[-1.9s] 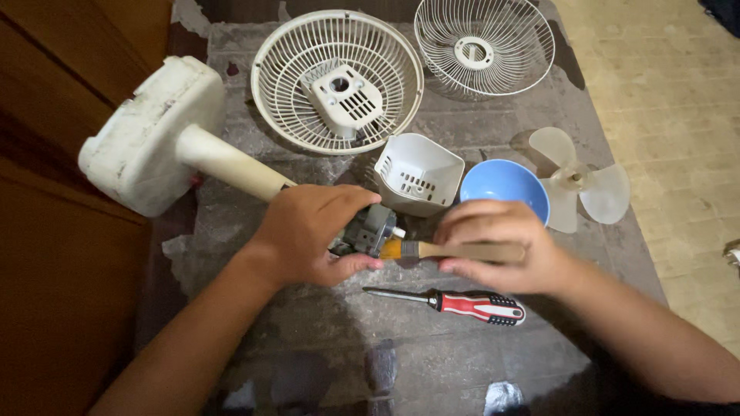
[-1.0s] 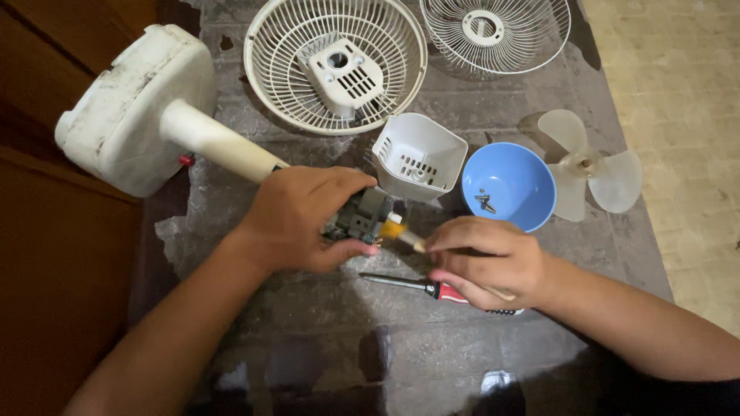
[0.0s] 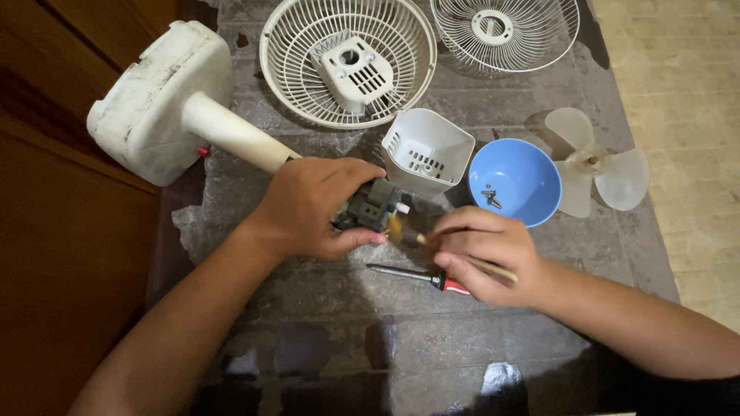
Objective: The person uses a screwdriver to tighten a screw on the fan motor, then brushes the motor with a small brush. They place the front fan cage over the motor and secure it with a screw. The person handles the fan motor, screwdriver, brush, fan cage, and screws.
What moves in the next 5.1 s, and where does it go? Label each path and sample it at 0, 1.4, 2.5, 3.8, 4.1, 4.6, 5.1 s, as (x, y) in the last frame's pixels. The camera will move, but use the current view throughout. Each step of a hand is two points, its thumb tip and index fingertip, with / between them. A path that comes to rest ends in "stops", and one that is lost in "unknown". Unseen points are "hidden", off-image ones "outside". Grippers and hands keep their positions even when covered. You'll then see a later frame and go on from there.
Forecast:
small wooden-handled brush: (453, 254) (457, 240) (449, 249) (455, 235) stops
right hand: (442, 253)/(440, 249) (447, 238)/(442, 234) (442, 249)/(432, 250) (447, 236)/(439, 233) (445, 239)/(436, 238) (445, 244)/(435, 246) (449, 240)/(447, 245)

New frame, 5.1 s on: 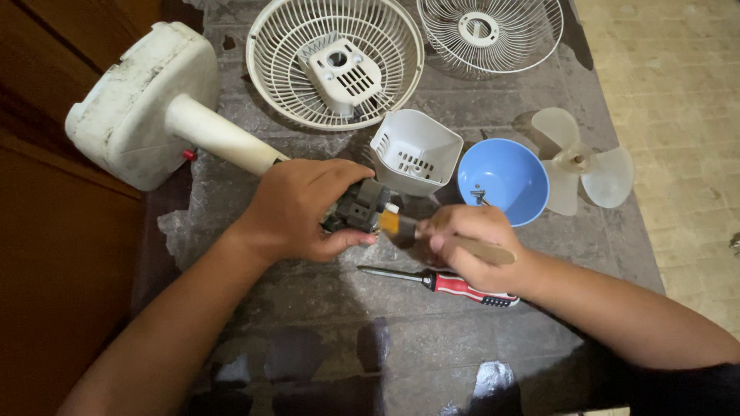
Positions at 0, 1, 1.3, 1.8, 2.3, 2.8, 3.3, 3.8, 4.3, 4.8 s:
small wooden-handled brush: (445, 238) (435, 240) (439, 250) (440, 271) (438, 275) (436, 278) (436, 275) (435, 272) (437, 259) (441, 250)
right hand: (441, 239)/(440, 244) (431, 242)/(427, 239) (433, 249)/(430, 248) (429, 273)/(429, 269) (427, 274)/(426, 272) (425, 276)/(423, 272) (427, 276)/(426, 272) (428, 273)/(425, 269) (431, 260)/(426, 252) (434, 254)/(434, 257)

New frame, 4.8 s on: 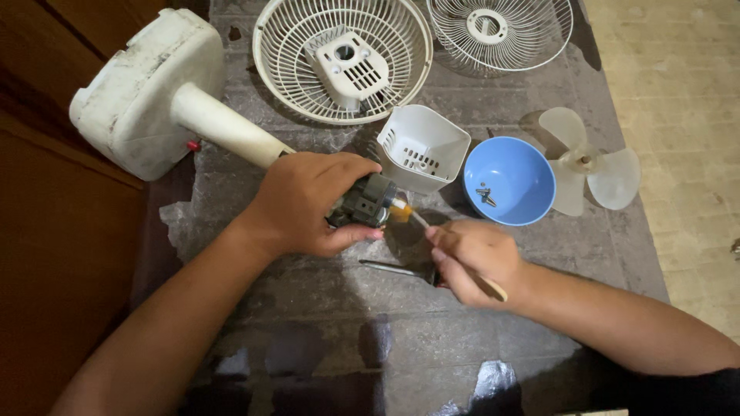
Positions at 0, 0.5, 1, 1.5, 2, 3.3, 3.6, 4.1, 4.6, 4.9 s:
small wooden-handled brush: (446, 247) (445, 241) (444, 251) (440, 259) (440, 263) (447, 240) (444, 243) (446, 254) (439, 262) (436, 272)
right hand: (438, 252)/(439, 255) (440, 248)/(441, 251) (436, 254)/(435, 255) (431, 262)/(429, 257) (430, 263)/(429, 259) (437, 237)/(432, 233) (431, 245)/(428, 238) (434, 254)/(427, 251) (427, 269)/(432, 268) (425, 280)/(428, 274)

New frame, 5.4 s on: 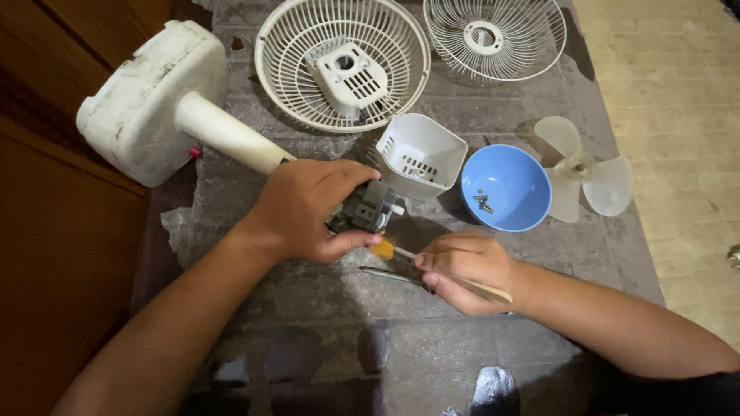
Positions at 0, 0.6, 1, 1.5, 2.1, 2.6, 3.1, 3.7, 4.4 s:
small wooden-handled brush: (439, 270) (450, 249) (451, 241) (443, 251) (443, 252) (448, 251) (452, 247) (453, 241) (446, 257)
right hand: (430, 273)/(433, 269) (440, 245)/(443, 242) (441, 243)/(442, 239) (427, 249)/(434, 248) (433, 254)/(437, 249) (437, 251)/(439, 251) (438, 248)/(446, 251) (441, 243)/(443, 245) (434, 258)/(437, 258)

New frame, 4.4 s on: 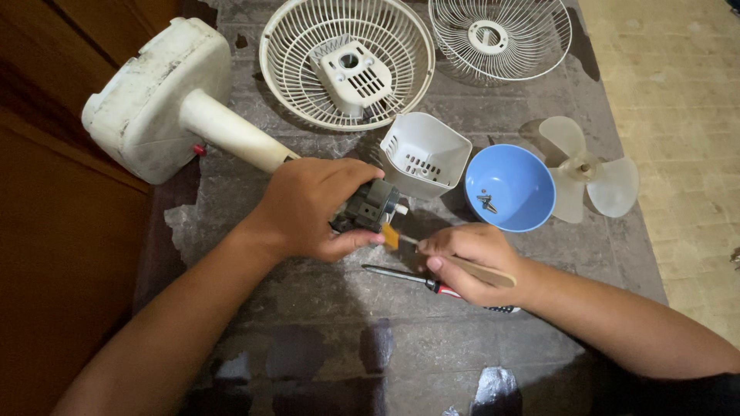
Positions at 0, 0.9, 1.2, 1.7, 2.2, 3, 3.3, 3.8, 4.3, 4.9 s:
small wooden-handled brush: (446, 257) (447, 253) (450, 242) (447, 248) (449, 241) (448, 255) (447, 256) (446, 260) (447, 262) (452, 239)
right hand: (434, 257)/(437, 257) (432, 254)/(439, 258) (439, 244)/(442, 248) (436, 248)/(440, 248) (438, 242)/(443, 243) (434, 255)/(439, 257) (434, 257)/(441, 258) (434, 259)/(443, 262) (435, 261)/(442, 262) (442, 238)/(438, 237)

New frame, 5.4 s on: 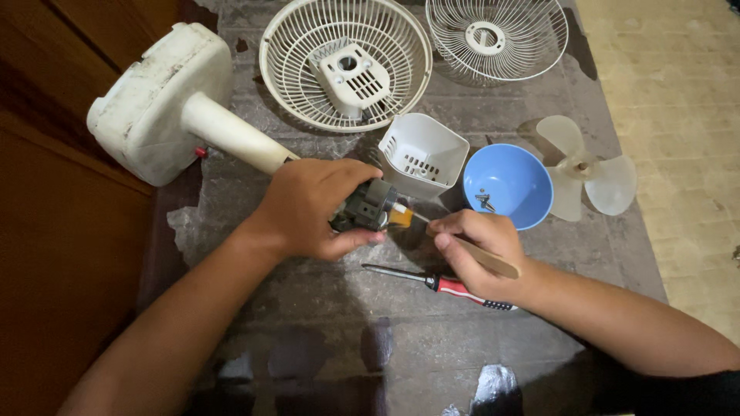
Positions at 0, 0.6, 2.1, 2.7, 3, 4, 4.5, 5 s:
white fan stand with exposed motor: (235, 132) (245, 142) (252, 144) (255, 137) (250, 139) (261, 137) (254, 140) (281, 156)
small wooden-handled brush: (452, 240) (439, 250) (468, 241) (477, 249) (484, 246) stops
left hand: (382, 242)/(374, 173) (388, 239)/(380, 173) (376, 229)/(356, 173) (363, 245)/(350, 169) (364, 242)/(346, 166) (375, 239)/(353, 161) (378, 228)/(352, 158) (420, 227)/(385, 116)
right hand: (441, 239)/(439, 236) (433, 255)/(433, 250) (497, 287)/(484, 261) (502, 306)/(492, 279) (524, 286)/(520, 272) (596, 178)/(607, 154) (556, 210)/(564, 185) (555, 216)/(563, 189)

